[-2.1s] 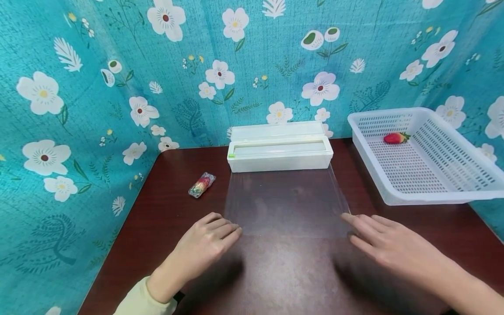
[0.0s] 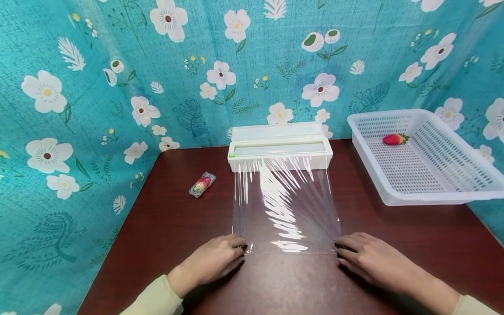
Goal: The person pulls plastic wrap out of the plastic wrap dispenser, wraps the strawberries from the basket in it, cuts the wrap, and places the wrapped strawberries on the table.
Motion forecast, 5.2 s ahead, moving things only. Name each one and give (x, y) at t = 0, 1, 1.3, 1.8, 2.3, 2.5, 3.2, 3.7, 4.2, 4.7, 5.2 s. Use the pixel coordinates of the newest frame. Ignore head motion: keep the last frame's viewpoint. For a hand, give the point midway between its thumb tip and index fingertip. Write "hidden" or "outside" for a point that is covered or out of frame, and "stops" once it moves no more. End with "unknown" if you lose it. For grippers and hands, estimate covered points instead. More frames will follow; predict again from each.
clear plastic wrap sheet: (285, 210) (283, 213) (283, 211) (283, 208) (282, 202) stops
left hand: (247, 258) (254, 230) (263, 199) (262, 188) (260, 187) (260, 186) (260, 185) (260, 185) (258, 187) stops
right hand: (341, 259) (331, 225) (315, 202) (311, 187) (312, 185) (312, 184) (312, 182) (311, 182) (311, 182) (319, 159) (382, 111)

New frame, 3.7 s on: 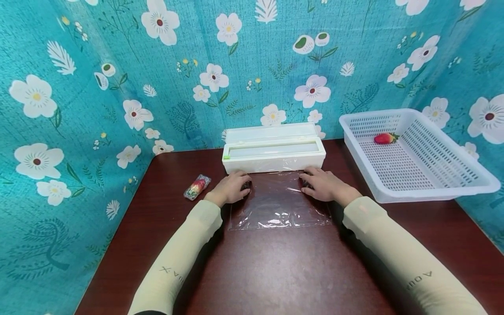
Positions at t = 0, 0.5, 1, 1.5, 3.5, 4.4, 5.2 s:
red strawberry with green leaves: (384, 138) (384, 138) (384, 138) (384, 138) (383, 134) (359, 138) (294, 181)
left hand: (255, 186) (253, 188) (253, 188) (252, 190) (252, 191) (258, 186) (290, 186)
right hand: (306, 182) (305, 182) (312, 159) (372, 111) (387, 142) (363, 145) (297, 187)

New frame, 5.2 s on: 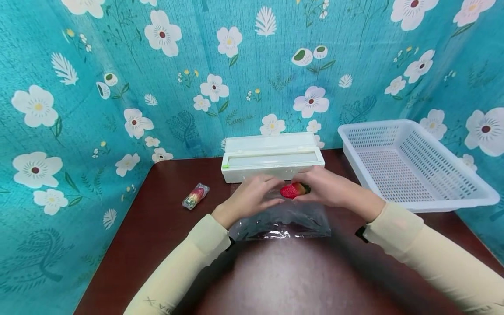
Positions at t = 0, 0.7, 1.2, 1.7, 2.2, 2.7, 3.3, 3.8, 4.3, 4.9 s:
red strawberry with green leaves: (293, 190) (279, 197) (277, 204) (276, 206) (278, 207) stops
left hand: (288, 196) (279, 202) (277, 207) (277, 209) (278, 211) (278, 211) (263, 212) (238, 238) (237, 233) (237, 230)
right hand: (295, 196) (286, 202) (282, 206) (282, 208) (283, 209) (285, 209) (302, 206) (331, 237) (333, 233) (333, 229)

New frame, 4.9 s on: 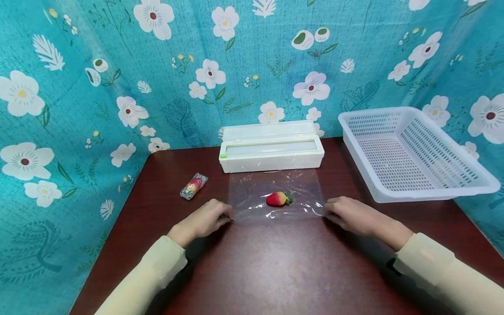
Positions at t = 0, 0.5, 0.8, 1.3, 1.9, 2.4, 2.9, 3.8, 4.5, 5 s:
left hand: (236, 221) (233, 212) (233, 205) (233, 195) (234, 193) (236, 194) (236, 196) (240, 208) stops
right hand: (331, 219) (333, 208) (331, 201) (327, 193) (325, 193) (325, 195) (326, 197) (321, 205) stops

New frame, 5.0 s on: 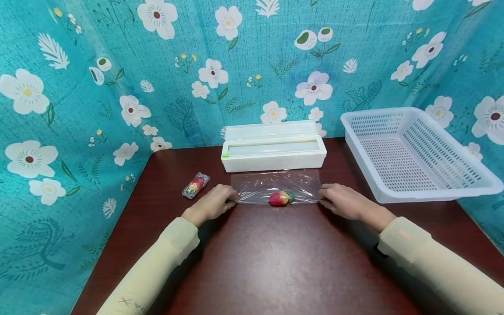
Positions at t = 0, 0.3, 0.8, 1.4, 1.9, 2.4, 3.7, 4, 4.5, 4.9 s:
red strawberry with green leaves: (280, 199) (280, 199) (280, 198) (280, 197) (279, 194) (277, 189) (276, 184) stops
left hand: (240, 204) (239, 204) (239, 201) (240, 196) (239, 193) (238, 191) (237, 183) (237, 179) (241, 192) (239, 190)
right hand: (325, 204) (325, 204) (328, 201) (329, 198) (329, 191) (325, 186) (318, 180) (312, 187) (316, 191) (319, 189)

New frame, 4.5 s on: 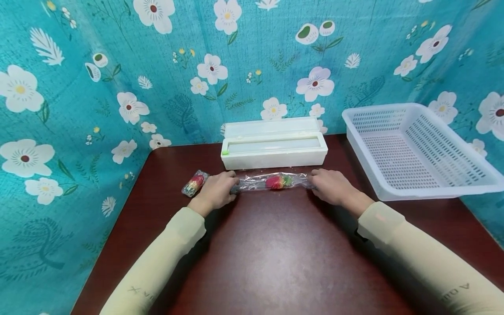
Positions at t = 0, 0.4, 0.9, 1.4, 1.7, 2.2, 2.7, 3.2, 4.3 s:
left hand: (241, 190) (239, 188) (237, 188) (238, 189) (239, 190) (239, 186) (238, 183) (240, 178) (240, 177)
right hand: (317, 189) (320, 187) (321, 189) (325, 189) (325, 189) (324, 183) (324, 180) (323, 176) (323, 175)

